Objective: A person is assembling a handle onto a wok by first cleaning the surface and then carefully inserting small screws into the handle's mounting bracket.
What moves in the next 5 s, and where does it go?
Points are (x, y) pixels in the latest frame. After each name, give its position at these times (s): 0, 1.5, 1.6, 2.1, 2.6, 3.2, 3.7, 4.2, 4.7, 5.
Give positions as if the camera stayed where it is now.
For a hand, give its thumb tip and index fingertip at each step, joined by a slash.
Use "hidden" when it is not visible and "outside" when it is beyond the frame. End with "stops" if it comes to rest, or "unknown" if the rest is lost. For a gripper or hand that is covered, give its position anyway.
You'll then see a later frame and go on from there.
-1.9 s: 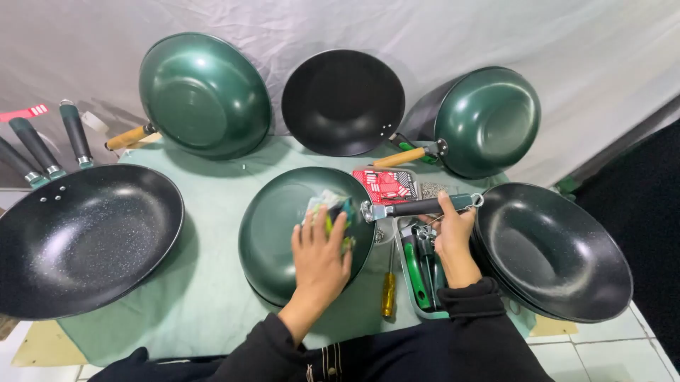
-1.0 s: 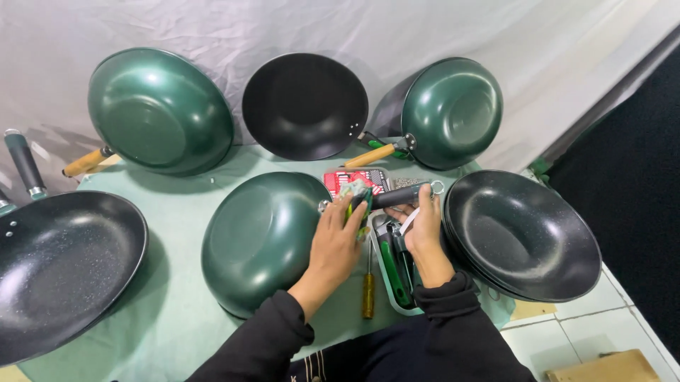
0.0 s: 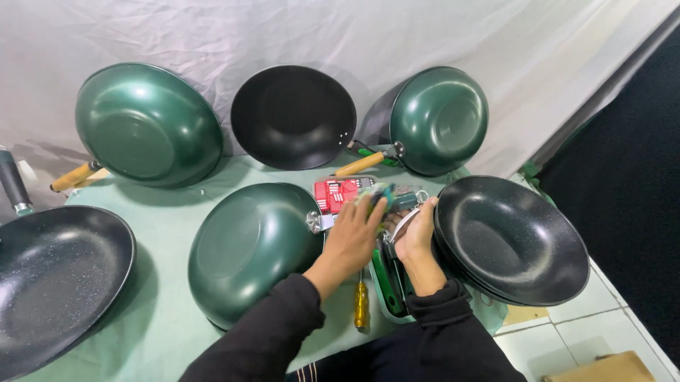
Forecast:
green patterned cloth: (376, 197) (335, 209) (333, 209) (387, 194) (352, 204) (299, 215) (298, 179) (217, 197) (181, 271) (198, 313)
left hand: (372, 228)/(384, 199) (328, 233)/(337, 208) (326, 236)/(334, 210) (382, 220)/(391, 196) (348, 227)/(355, 208) (310, 253)/(314, 228) (300, 180)/(302, 180) (221, 196)/(219, 195) (179, 271)/(172, 270) (203, 319)/(182, 308)
right hand: (433, 199)/(407, 197) (426, 196)/(397, 199) (425, 196)/(396, 199) (425, 198)/(403, 196) (397, 200)/(403, 202) (397, 202)/(404, 203) (400, 198)/(408, 193) (397, 196)/(407, 191) (394, 197)/(404, 193) (392, 199)/(400, 198)

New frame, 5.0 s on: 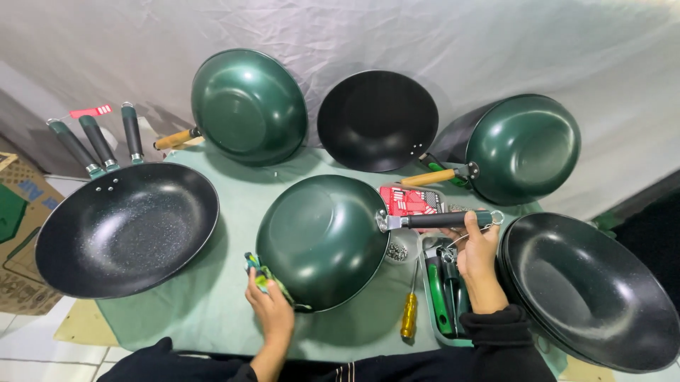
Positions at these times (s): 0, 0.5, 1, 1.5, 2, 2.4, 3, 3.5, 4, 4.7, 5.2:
green patterned cloth: (266, 278) (351, 241) (326, 191) (265, 227) (325, 249) (362, 187) (318, 175) (259, 220) (265, 256) (310, 193) (265, 221)
left hand: (269, 284)/(252, 270) (366, 287)/(372, 252) (342, 204)/(338, 186) (272, 237)/(263, 222) (345, 288)/(342, 254) (378, 217)/(379, 198) (320, 175)/(320, 173) (259, 221)/(259, 219) (276, 270)/(261, 253) (326, 209)/(321, 191) (270, 227)/(263, 215)

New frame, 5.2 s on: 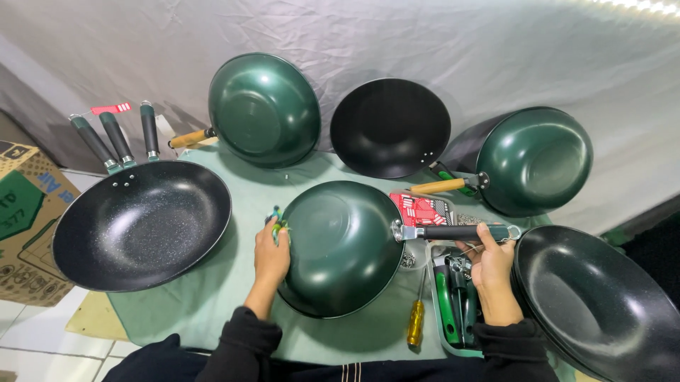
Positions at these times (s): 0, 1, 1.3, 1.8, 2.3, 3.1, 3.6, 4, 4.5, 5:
green patterned cloth: (277, 224) (382, 200) (377, 181) (319, 183) (271, 222) (333, 240) (311, 201) (288, 222) (320, 249) (375, 190)
left hand: (283, 230)/(276, 218) (395, 232)/(394, 217) (387, 189)/(383, 183) (319, 181)/(317, 179) (271, 229)/(273, 219) (347, 279)/(345, 244) (325, 217)/(323, 199) (296, 236)/(290, 218) (340, 286)/(333, 252) (390, 218)/(391, 203)

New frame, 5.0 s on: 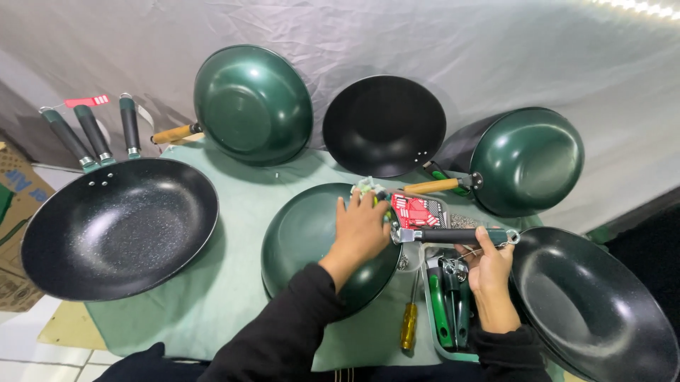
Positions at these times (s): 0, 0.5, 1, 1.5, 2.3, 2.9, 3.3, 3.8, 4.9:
green patterned cloth: (372, 194) (346, 180) (282, 203) (254, 256) (360, 274) (388, 192) (365, 178) (301, 191) (279, 298)
left hand: (387, 223)/(388, 207) (348, 182)/(347, 178) (282, 205)/(282, 199) (260, 268)/(255, 254) (370, 320)/(375, 289) (397, 209)/(393, 208) (369, 180)/(364, 183) (298, 190)/(298, 189) (308, 319)/(277, 297)

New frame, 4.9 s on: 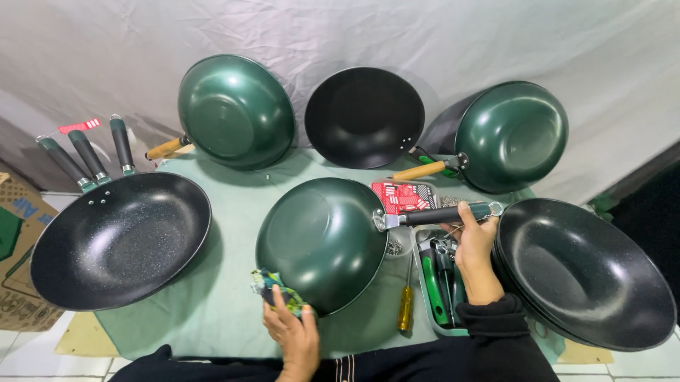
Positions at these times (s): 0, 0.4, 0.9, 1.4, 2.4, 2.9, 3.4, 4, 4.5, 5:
green patterned cloth: (276, 291) (345, 246) (310, 194) (270, 232) (314, 178) (261, 218) (278, 288) (384, 211) (460, 196) (469, 206)
left hand: (306, 309)/(274, 290) (358, 288)/(360, 257) (322, 211)/(320, 193) (283, 249)/(276, 229) (320, 182)/(320, 177) (265, 221)/(263, 215) (309, 309)/(277, 288) (387, 242)/(398, 221) (471, 227)/(481, 207) (457, 230)/(479, 209)
right hand: (464, 204)/(479, 203) (466, 205)/(481, 205) (466, 206)/(482, 206) (465, 204)/(482, 204) (466, 204)/(480, 205) (464, 204)/(480, 204) (461, 204)/(474, 208) (487, 210)/(476, 212) (513, 211)/(481, 199) (507, 215)/(478, 206)

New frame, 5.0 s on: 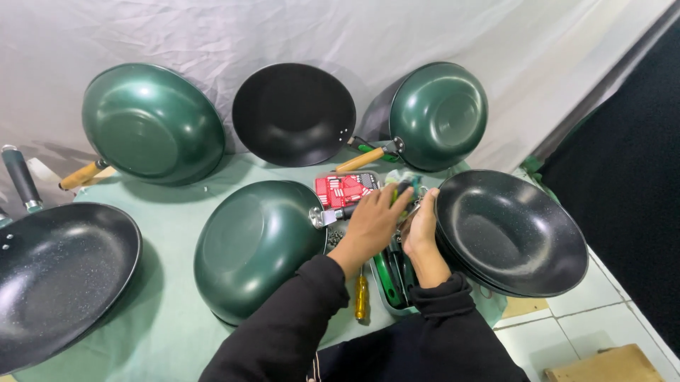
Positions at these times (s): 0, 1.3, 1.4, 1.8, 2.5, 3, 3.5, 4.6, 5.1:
green wok with black handle: (261, 250) (251, 250) (250, 245) (244, 215) (280, 231) (298, 225) (207, 277) (4, 295) (23, 295)
green patterned cloth: (403, 188) (186, 290) (180, 280) (162, 237) (177, 275) (269, 343) hidden hidden hidden
left hand: (394, 213)/(411, 190) (211, 325)/(178, 285) (201, 314)/(173, 275) (174, 263)/(163, 231) (193, 261)/(200, 265) (193, 299)/(226, 285) (106, 363)/(86, 347) outside outside
right hand: (438, 191)/(414, 187) (407, 194)/(415, 198) (409, 194)/(414, 195) (384, 197)/(394, 185) (337, 236)/(345, 229) (357, 226)/(361, 218) (293, 233)/(297, 210) (108, 238)/(103, 217) (119, 240)/(122, 215)

